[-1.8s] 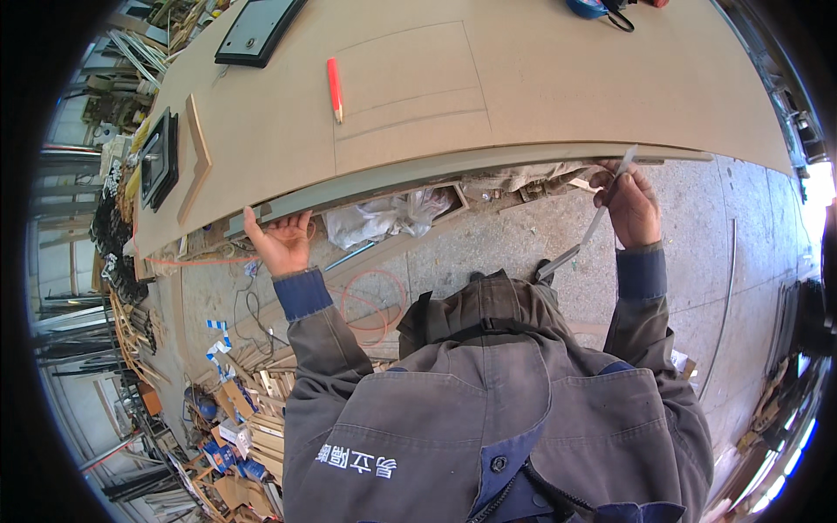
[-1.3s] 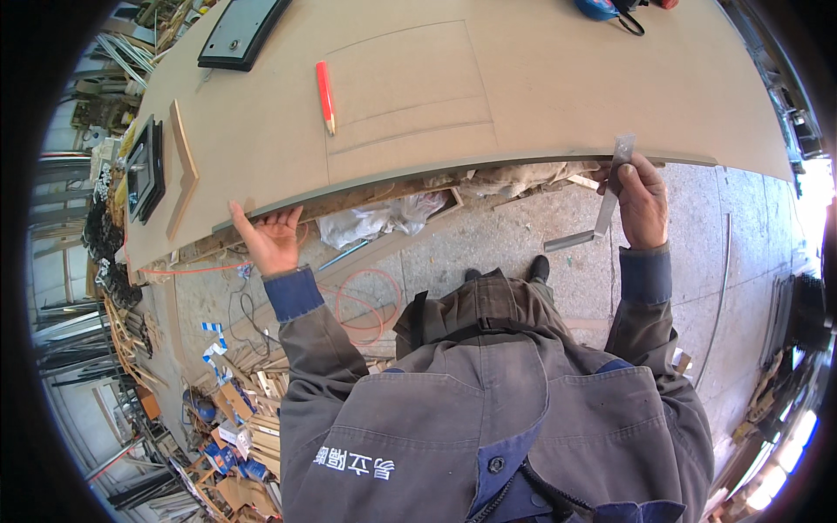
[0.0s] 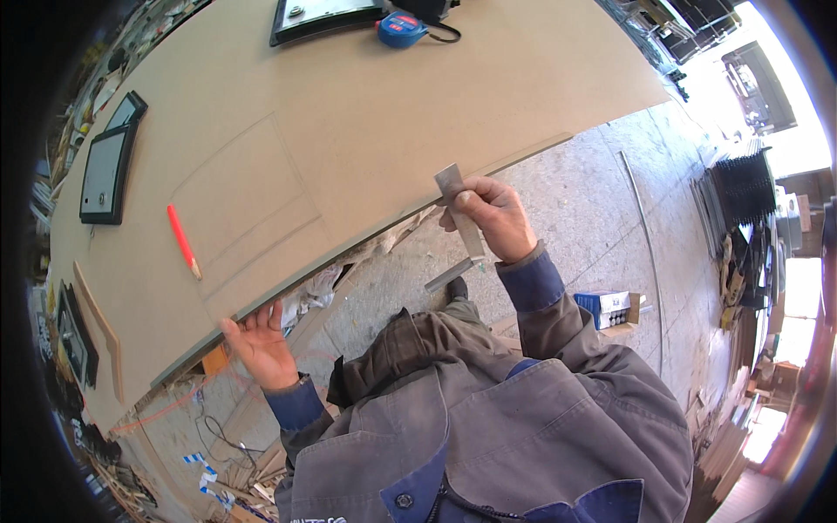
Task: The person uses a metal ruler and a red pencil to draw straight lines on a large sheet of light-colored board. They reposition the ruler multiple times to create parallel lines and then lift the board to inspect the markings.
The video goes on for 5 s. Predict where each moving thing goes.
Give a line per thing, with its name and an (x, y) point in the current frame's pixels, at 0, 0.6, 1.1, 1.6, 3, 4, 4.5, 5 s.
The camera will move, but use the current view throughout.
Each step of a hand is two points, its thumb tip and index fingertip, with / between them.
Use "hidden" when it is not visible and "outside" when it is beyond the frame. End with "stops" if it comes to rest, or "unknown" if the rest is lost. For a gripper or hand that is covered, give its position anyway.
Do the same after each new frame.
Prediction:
long grey-gold metal profile: (353, 246) (304, 279) (296, 291) (298, 291) (300, 266) stops
left hand: (223, 324)/(238, 294) (237, 319)/(250, 290) (238, 313)/(253, 285) (240, 311)/(253, 284) (231, 306)/(253, 283) stops
right hand: (462, 195)/(450, 197) (492, 188)/(475, 190) (492, 184)/(475, 187) (495, 176)/(478, 175) (472, 174)/(454, 166) stops

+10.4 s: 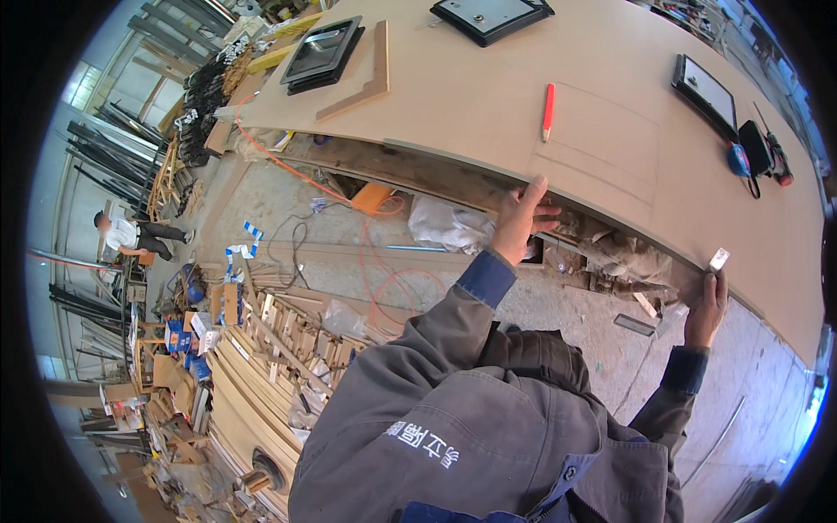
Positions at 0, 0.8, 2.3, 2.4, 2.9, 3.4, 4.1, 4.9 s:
long grey-gold metal profile: (582, 209) (573, 216) (565, 241) (561, 236) (563, 265) (569, 262) (615, 264) hidden
steel L-shaped try square: (664, 311) (723, 275) (564, 65) (563, 67) (575, 62) stops
left hand: (536, 178)/(546, 193) (527, 183)/(545, 187) (583, 225)/(545, 216) (583, 225)/(544, 216) (549, 236)/(542, 225) (535, 219)/(557, 218) (580, 232)/(583, 227) unknown
right hand: (713, 274)/(709, 262) (782, 236)/(772, 214) (587, 29)/(590, 51) (589, 30)/(593, 54) (618, 111)/(604, 108) (704, 282)/(694, 266) (687, 390)/(683, 385) (746, 449)/(744, 443)

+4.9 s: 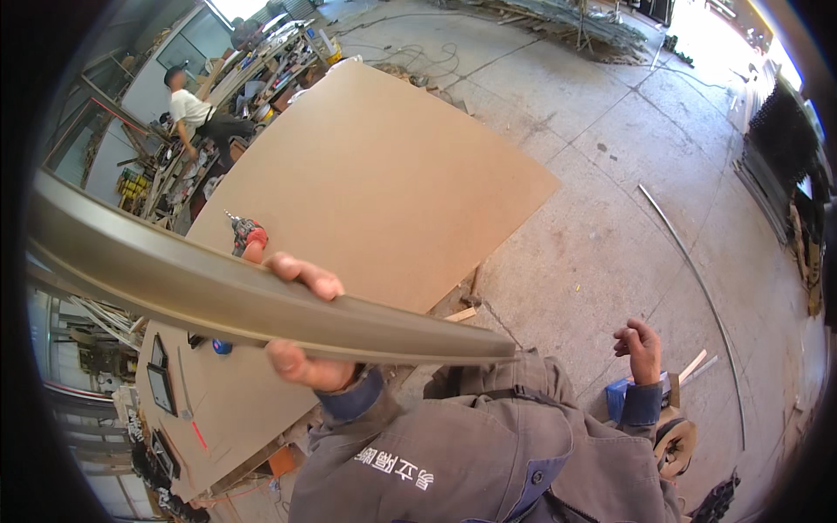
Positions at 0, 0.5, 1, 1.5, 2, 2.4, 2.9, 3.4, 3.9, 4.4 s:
long grey-gold metal profile: (262, 307) (344, 251) (443, 152) (492, 147) (443, 142) (436, 141) (386, 94) (366, 132) (364, 139) (364, 139)
large light-brown board: (320, 216) (320, 216) (320, 216) (320, 216) (320, 216) (320, 216) (320, 216) (320, 216) (317, 133) (324, 137)
left hand: (262, 359)/(252, 253) (486, 160)/(330, 149) (549, 148)/(474, 139) (552, 144)/(495, 132) (518, 104)/(495, 104) (501, 147)/(495, 168) (486, 114)/(463, 130) (440, 135)/(431, 144) (493, 183)/(489, 187) (475, 202)/(469, 211)
right hand: (627, 329)/(622, 322) (638, 232)/(630, 231) (591, 161)/(574, 164) (530, 124)/(511, 136) (453, 120)/(449, 132) (428, 115)/(423, 125) (376, 55)/(376, 68) (367, 86)/(377, 98) (360, 86)/(371, 100) (356, 101)/(365, 111)

